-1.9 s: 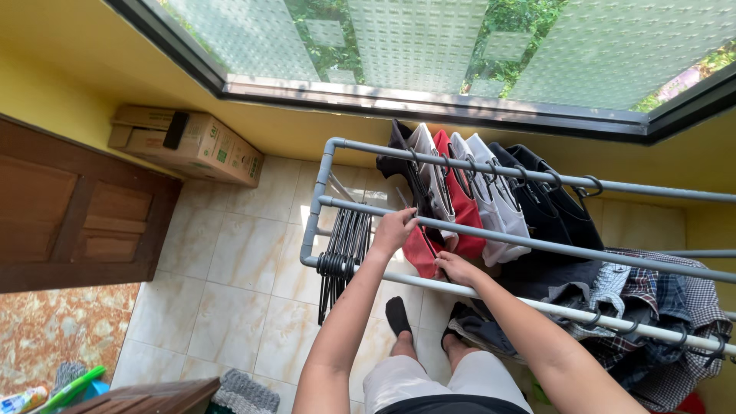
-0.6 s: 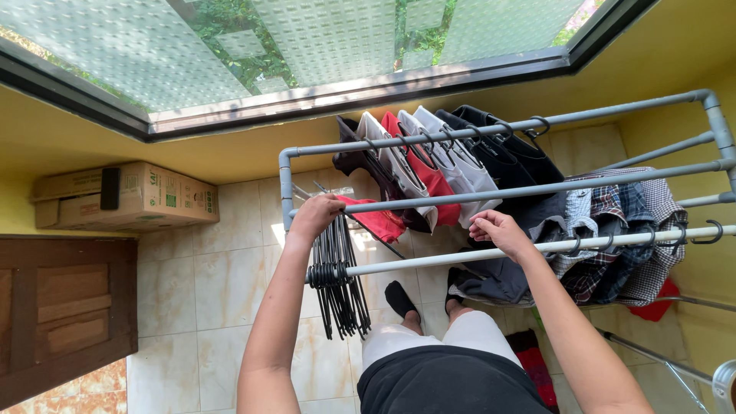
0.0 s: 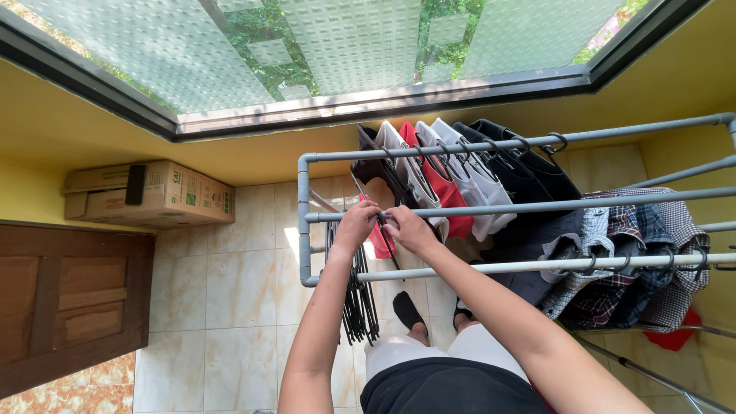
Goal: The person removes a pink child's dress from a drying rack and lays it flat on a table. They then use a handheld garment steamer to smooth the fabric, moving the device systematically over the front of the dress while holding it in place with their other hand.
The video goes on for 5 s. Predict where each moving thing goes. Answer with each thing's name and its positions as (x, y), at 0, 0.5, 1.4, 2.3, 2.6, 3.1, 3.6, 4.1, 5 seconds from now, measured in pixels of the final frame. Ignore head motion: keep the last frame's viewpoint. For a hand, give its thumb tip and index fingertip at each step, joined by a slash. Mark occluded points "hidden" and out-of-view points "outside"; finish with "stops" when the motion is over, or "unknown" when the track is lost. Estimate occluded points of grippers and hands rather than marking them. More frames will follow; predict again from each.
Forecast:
small red garment on a black hanger: (378, 239) (392, 222) stops
black printed shirt on a hanger: (536, 169) (536, 169) (544, 152) (625, 151) (643, 145) (625, 151) (642, 152) stops
black graphic shirt on a hanger: (508, 176) (508, 176) (508, 176) (508, 176) (508, 176) (508, 176) (502, 164) (553, 151) (584, 149)
left hand: (376, 216)/(379, 212) (399, 207)/(401, 204) (578, 135)/(578, 132) (680, 122)/(682, 120) (683, 123)/(689, 120) (645, 130)/(646, 123) (530, 145)/(533, 138) (633, 131)/(636, 124) (631, 129)/(634, 127)
right hand: (386, 228)/(387, 217) (456, 196)/(457, 193) (563, 162)/(559, 156) (649, 147)/(644, 153) (641, 155)/(648, 143) (658, 160)/(664, 148) (603, 163)/(597, 159) (616, 141)/(609, 145) (644, 136)/(640, 138)

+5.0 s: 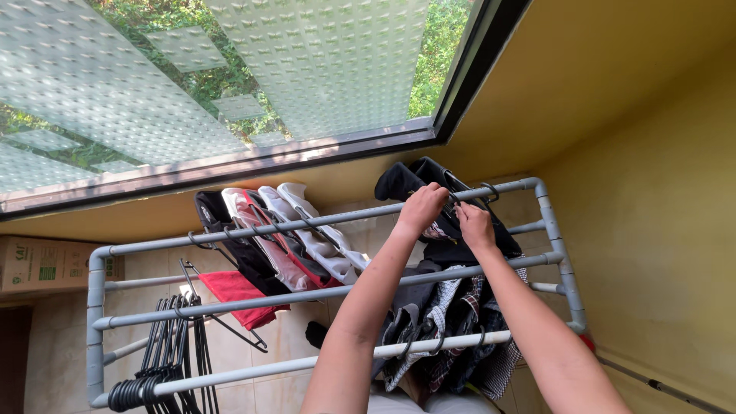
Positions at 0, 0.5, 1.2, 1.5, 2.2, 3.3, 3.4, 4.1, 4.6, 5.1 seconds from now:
white shirt on a hanger: (325, 231) (325, 231) (333, 237) (365, 236) (407, 216) (397, 225) stops
pale lavender-white shirt on a hanger: (305, 236) (305, 236) (305, 236) (305, 236) (305, 236) (292, 230) (304, 233) (372, 231) stops
left hand: (441, 202)/(443, 199) (367, 203)/(368, 201) (332, 222)/(333, 216) (386, 209)/(387, 206) (414, 205)/(416, 202) (280, 228)/(284, 222) (292, 229)/(297, 221) (377, 210)/(384, 206) (254, 229)/(259, 208) (230, 244)/(231, 225)
right hand: (457, 206)/(457, 207) (441, 208)/(455, 207) (336, 225)/(338, 233) (393, 214)/(394, 217) (416, 214)/(418, 213) (289, 235)/(294, 230) (302, 231)/(307, 230) (384, 218)/(389, 214) (280, 253)/(275, 228) (251, 237)/(245, 223)

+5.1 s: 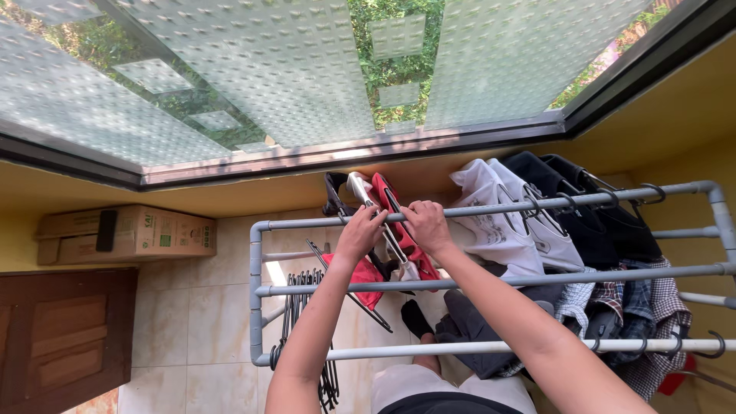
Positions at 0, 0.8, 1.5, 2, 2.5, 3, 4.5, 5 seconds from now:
red and gray shirt on a hanger: (404, 232) (468, 221) stops
off-white garment on a hanger: (383, 230) (437, 229) (436, 212) stops
small dark garment on a hanger: (342, 210) (342, 210) (356, 227) (374, 232) (410, 213) (410, 206) (395, 209) (395, 209)
left hand: (383, 229)/(385, 211) (458, 221)/(464, 209) (335, 219)/(343, 199) (375, 223)/(378, 211) (413, 215)/(417, 211) (410, 216)/(414, 214) (502, 320)/(503, 312) outside
right hand: (406, 224)/(402, 209) (483, 207)/(484, 200) (432, 234)/(433, 228) (382, 224)/(384, 211) (418, 222)/(420, 215) (416, 225)/(417, 218) (546, 327)/(544, 314) outside

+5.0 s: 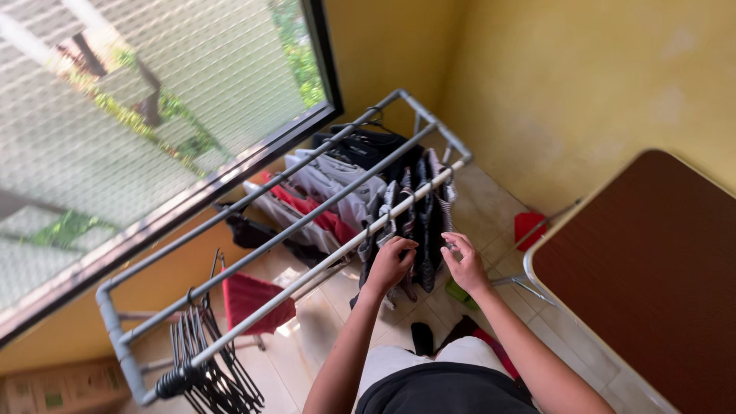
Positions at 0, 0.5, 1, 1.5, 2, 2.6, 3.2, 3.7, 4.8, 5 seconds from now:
pink child's dress with bear print: hidden outside outside outside outside outside outside outside (706, 304) (701, 302)
left hand: (413, 251)/(415, 244) (582, 305)/(590, 300) outside outside outside outside outside outside (663, 318)/(684, 306) (642, 300)/(650, 298)
right hand: (443, 247)/(443, 232) (630, 346)/(650, 336) outside outside outside outside outside outside outside outside

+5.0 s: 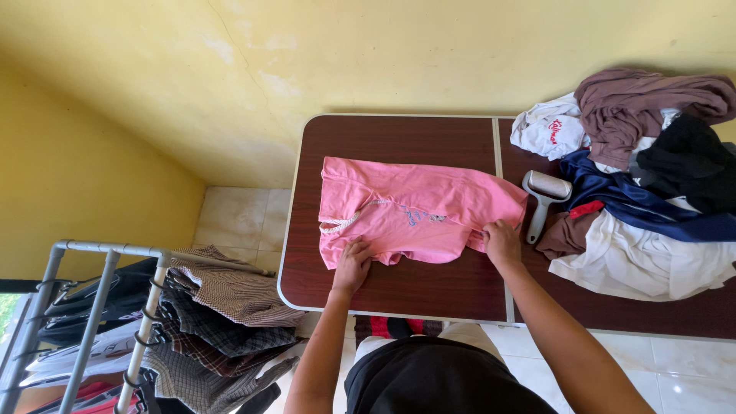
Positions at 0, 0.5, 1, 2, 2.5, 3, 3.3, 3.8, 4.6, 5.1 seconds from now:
pink child's dress with bear print: (420, 210) (403, 227) (403, 230) (391, 235) (399, 234) (402, 234) (407, 232) (412, 225) (425, 237) (428, 241)
left hand: (369, 259)/(373, 252) (310, 230)/(302, 222) (393, 261)/(381, 269) (332, 285)/(319, 266) (313, 291)/(308, 289) (329, 216)/(324, 220) (327, 209)/(323, 208) (297, 203)/(294, 203) (351, 183)/(347, 185) (376, 199)/(378, 190)
right hand: (482, 232)/(484, 228) (520, 198)/(525, 201) (495, 236)/(494, 239) (452, 219)/(456, 212) (484, 211)/(489, 207) (415, 203)/(415, 187) (463, 152)/(458, 152) (454, 175)/(473, 147) (459, 216)/(472, 192) (457, 215)/(473, 193)

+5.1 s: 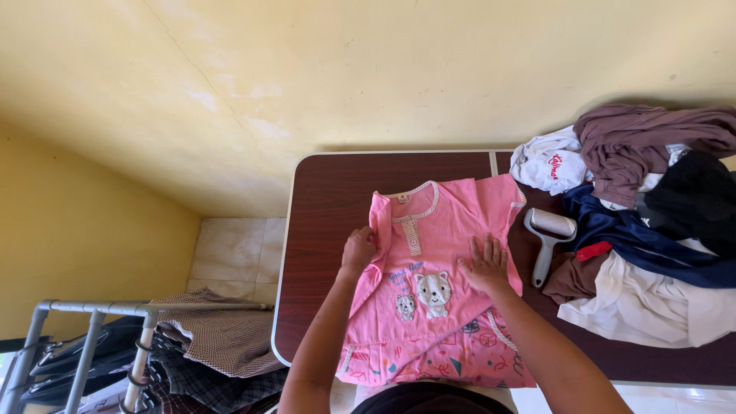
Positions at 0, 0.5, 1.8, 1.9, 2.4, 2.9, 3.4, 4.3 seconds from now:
pink child's dress with bear print: (428, 286) (419, 280) (405, 269) (399, 265) (386, 257) (386, 248) (390, 244) (396, 246)
left hand: (371, 244)/(374, 234) (297, 212)/(295, 206) (388, 239)/(367, 218) (374, 235)/(356, 214) (452, 200)/(453, 183) (485, 174)/(484, 166) (478, 171)/(480, 174) (486, 168)/(490, 171)
right hand: (457, 258)/(473, 233) (457, 256)/(474, 231) (468, 275)/(480, 250) (475, 255)/(487, 230) (476, 203)/(474, 200) (471, 232)/(485, 208) (472, 232)/(484, 209) (483, 213)/(490, 205)

